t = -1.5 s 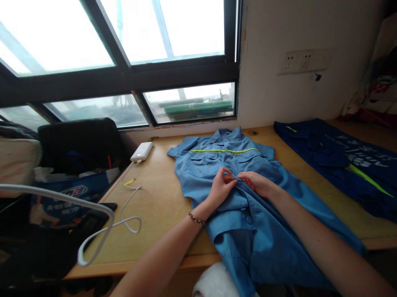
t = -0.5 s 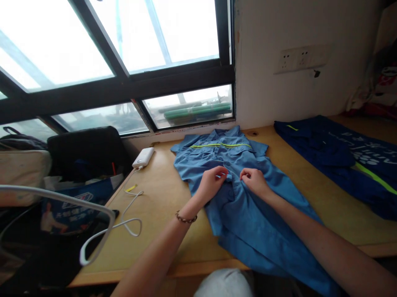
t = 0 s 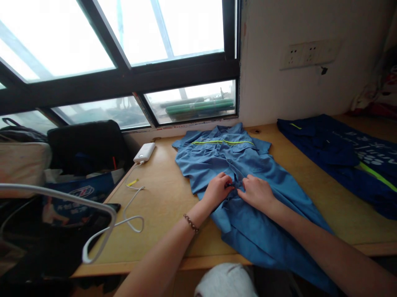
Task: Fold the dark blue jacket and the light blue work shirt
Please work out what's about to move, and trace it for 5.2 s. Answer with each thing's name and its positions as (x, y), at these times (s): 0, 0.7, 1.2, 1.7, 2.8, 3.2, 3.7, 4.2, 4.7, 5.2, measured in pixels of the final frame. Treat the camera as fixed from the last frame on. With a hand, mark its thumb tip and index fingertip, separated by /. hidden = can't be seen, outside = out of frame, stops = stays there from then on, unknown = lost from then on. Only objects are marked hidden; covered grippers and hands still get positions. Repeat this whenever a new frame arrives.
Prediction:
light blue work shirt: (242, 188) (241, 190) (239, 190) (239, 190) (238, 195) (237, 197) (237, 196) stops
left hand: (233, 188)/(233, 186) (231, 176)/(228, 179) (233, 179)/(231, 178) (233, 179)/(231, 179) (234, 182)/(228, 181) (234, 181)/(232, 182) (232, 181)/(227, 180) (228, 183)/(223, 179) (230, 185)/(223, 178) (233, 189)/(225, 180)
right hand: (238, 188)/(245, 188) (240, 192)/(244, 194) (241, 176)/(238, 179) (239, 178)/(232, 176) (233, 185)/(235, 186) (234, 184)/(235, 183) (233, 182)/(232, 181) (232, 185)/(229, 182) (232, 182)/(229, 180) (233, 180)/(233, 182)

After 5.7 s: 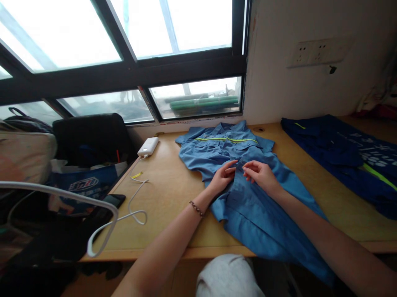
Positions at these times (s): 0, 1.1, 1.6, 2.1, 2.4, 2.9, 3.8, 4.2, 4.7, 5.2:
light blue work shirt: (242, 183) (243, 174) (245, 174) (245, 176) (244, 176) (244, 178) (243, 180) (243, 180) (242, 178) (242, 177)
left hand: (238, 179)/(239, 165) (232, 174)/(236, 155) (234, 174)/(236, 159) (240, 171)/(237, 172) (242, 169)/(238, 170) (242, 169)/(237, 169) (246, 169)/(241, 170) (242, 168)/(237, 169) (243, 169)/(238, 164) (233, 171)/(227, 171)
right hand: (242, 170)/(242, 170) (250, 160)/(244, 162) unknown

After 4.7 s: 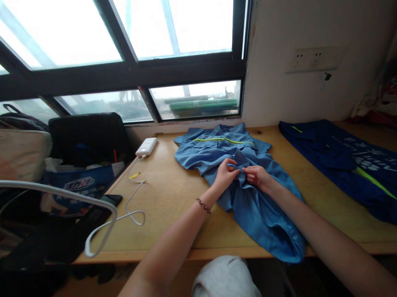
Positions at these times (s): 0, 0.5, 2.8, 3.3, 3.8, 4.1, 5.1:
light blue work shirt: (241, 180) (240, 178) (238, 223) (239, 214) (239, 207) stops
left hand: (242, 171)/(237, 165) (231, 173)/(225, 172) unknown
right hand: (242, 169)/(248, 174) (244, 187)/(245, 178) (392, 281)/(376, 255) (298, 153)/(297, 154) (299, 137)/(295, 136) (266, 164)/(270, 165) (244, 155)/(250, 150)

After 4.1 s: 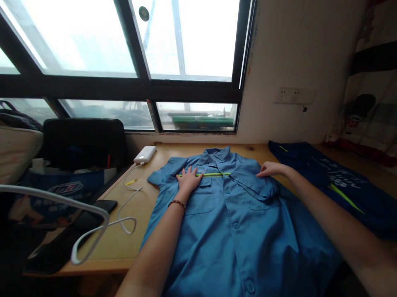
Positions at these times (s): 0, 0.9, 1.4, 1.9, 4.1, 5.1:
light blue work shirt: (234, 218) (232, 216) (232, 217) (233, 218) (232, 191) (237, 219)
left hand: (203, 174)/(198, 169) (203, 174)/(198, 169) (164, 174)/(158, 175) (153, 166)/(155, 161) (195, 132)/(193, 129) (184, 204)/(190, 203)
right hand: (258, 176)/(261, 178) (239, 168)/(244, 164) (240, 172)/(243, 168) (241, 172)/(243, 168) (264, 130)/(266, 129) (305, 211)/(288, 207)

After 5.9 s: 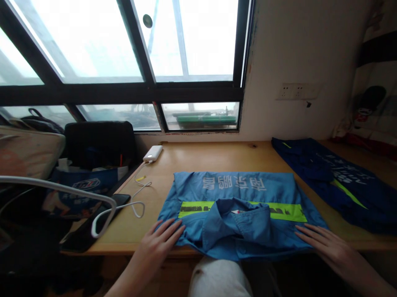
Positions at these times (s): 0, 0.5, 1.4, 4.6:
light blue work shirt: (237, 210) (239, 196) (246, 202) (320, 162)
left hand: (172, 240)/(186, 227) (181, 194)/(184, 194) (280, 260)/(286, 256) (311, 186)/(313, 176)
right hand: (315, 249)/(297, 235) (296, 244)/(282, 232) (323, 259)/(307, 229) (342, 157)/(331, 151)

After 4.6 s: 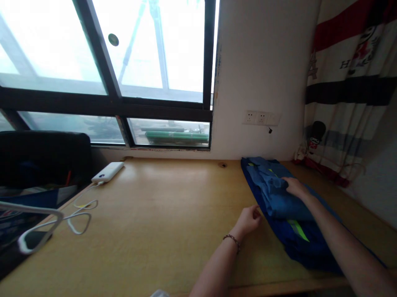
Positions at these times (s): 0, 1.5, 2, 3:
light blue work shirt: (276, 190) (305, 214) (299, 217) (292, 214)
left hand: (259, 220)/(263, 208) (255, 221)/(260, 218) (256, 222)/(261, 219) (248, 219)/(252, 219)
right hand: (290, 188)/(282, 181) (356, 272)/(343, 264) (273, 175)/(276, 172) (244, 227)/(242, 215)

